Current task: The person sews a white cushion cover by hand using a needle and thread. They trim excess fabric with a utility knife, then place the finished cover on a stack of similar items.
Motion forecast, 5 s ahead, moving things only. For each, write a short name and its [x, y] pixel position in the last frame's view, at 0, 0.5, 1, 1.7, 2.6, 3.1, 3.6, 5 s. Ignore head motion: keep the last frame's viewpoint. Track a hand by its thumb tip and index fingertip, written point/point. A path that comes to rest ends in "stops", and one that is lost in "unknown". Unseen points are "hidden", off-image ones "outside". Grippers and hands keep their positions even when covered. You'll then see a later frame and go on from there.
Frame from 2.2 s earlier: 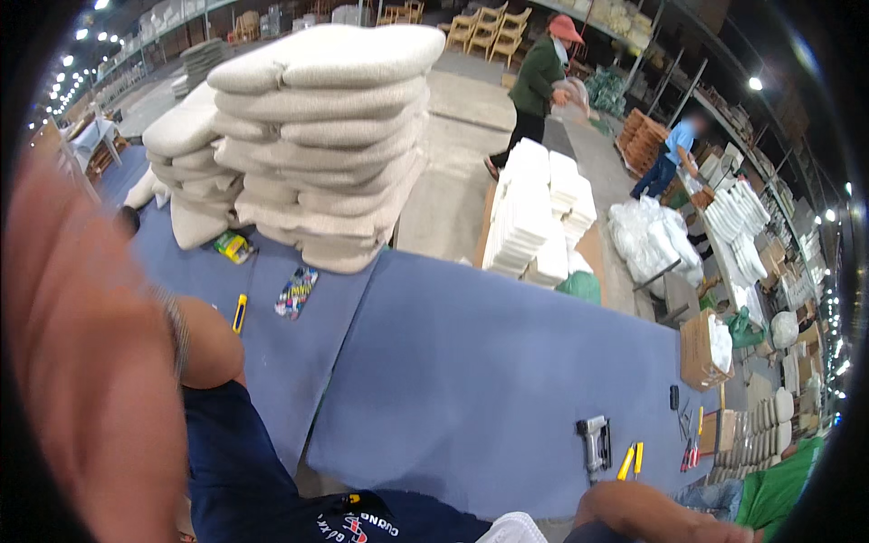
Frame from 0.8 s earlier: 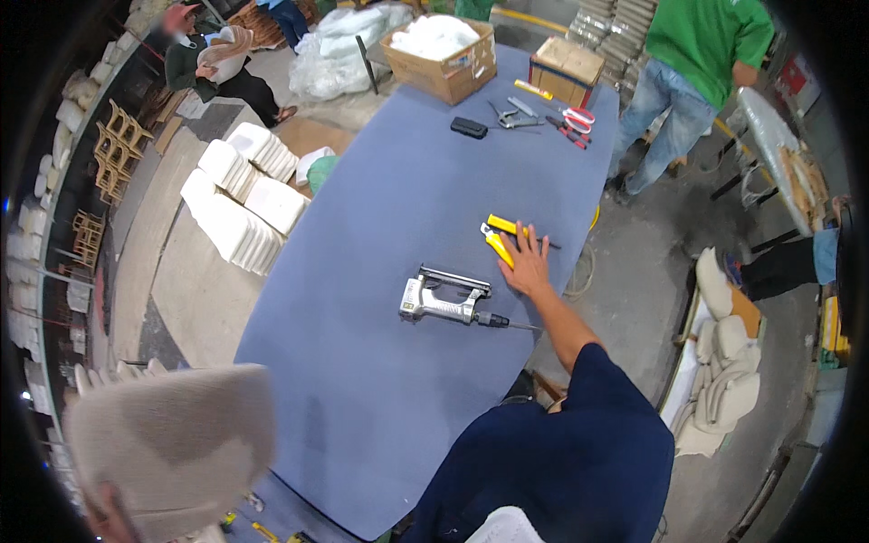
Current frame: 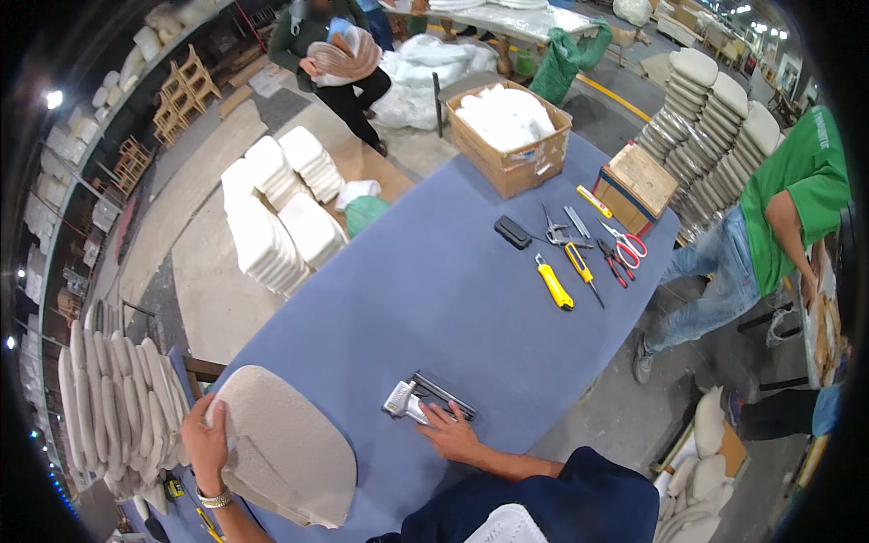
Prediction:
cream fabric-covered cushion: [282, 445] [293, 468] [320, 524] [317, 496] [301, 512] [287, 518] [291, 539] [366, 485]
silver pneumatic staple gun: [424, 402] [465, 356] [453, 353] stops
left hand: [219, 407]/[209, 400] [232, 474]/[221, 444] [296, 540]/[288, 498] [274, 506]/[242, 468] [267, 531]/[245, 479] outside/[233, 523] outside/[218, 529] [363, 509]/[336, 479]
right hand: [435, 440]/[419, 427] [405, 366]/[404, 344] [261, 480]/[267, 474] [278, 434]/[272, 402] [273, 504]/[256, 459] [310, 476]/[305, 449] [355, 492]/[353, 486] [352, 413]/[356, 403]

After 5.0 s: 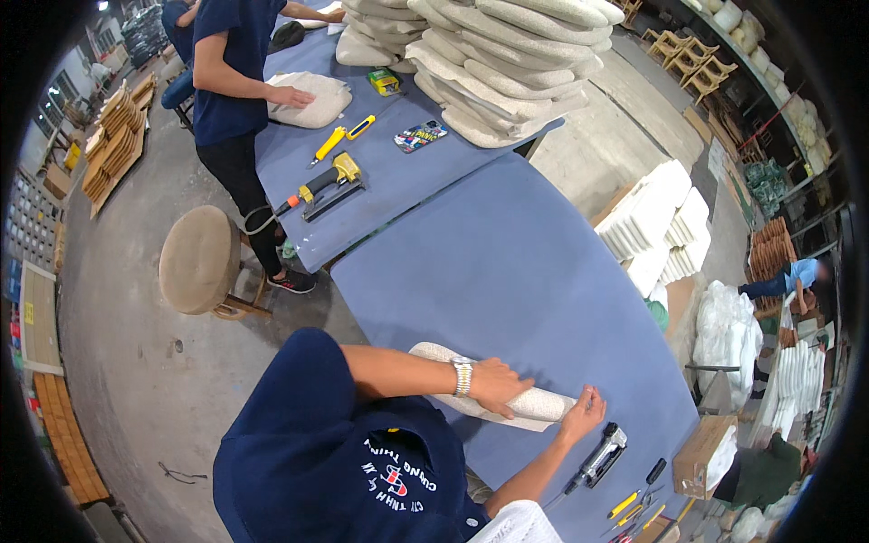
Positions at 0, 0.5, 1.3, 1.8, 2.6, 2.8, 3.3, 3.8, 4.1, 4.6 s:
right hand: [588, 393]/[589, 390] [592, 403]/[584, 396] [594, 402]/[586, 397] [593, 405]/[585, 400] stops

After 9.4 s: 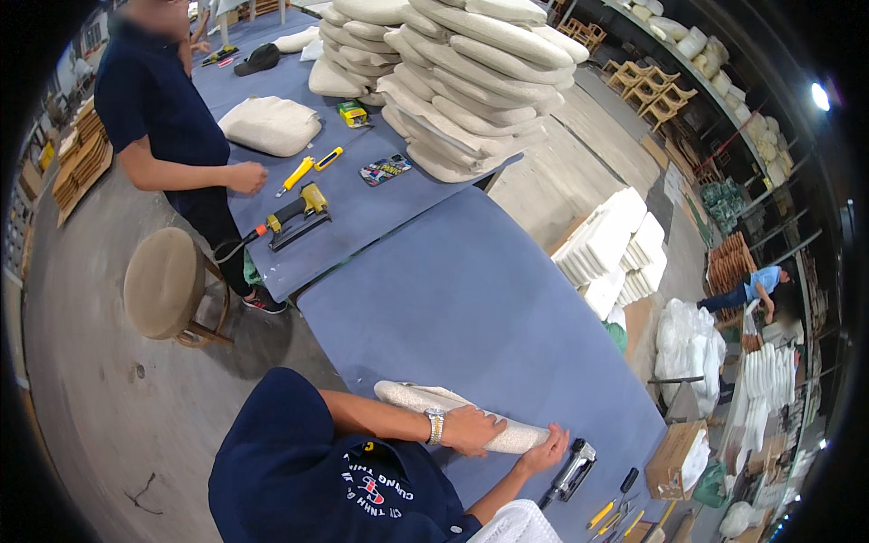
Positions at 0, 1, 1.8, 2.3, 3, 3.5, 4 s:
cream fabric-covered cushion: [462, 418] [467, 418] [513, 442] [501, 438] [537, 403] [580, 456] [600, 458]
left hand: [481, 457]/[501, 422] [394, 405]/[400, 370] [525, 459]/[533, 428] [499, 467]/[508, 436] [544, 440]/[549, 396] [628, 452]/[633, 406] [635, 440]/[641, 403]
right hand: [556, 434]/[548, 429] [557, 423]/[537, 413] [576, 426]/[566, 427] [582, 430]/[570, 429] [583, 415]/[567, 405] [656, 405]/[635, 391] [665, 398]/[642, 392]

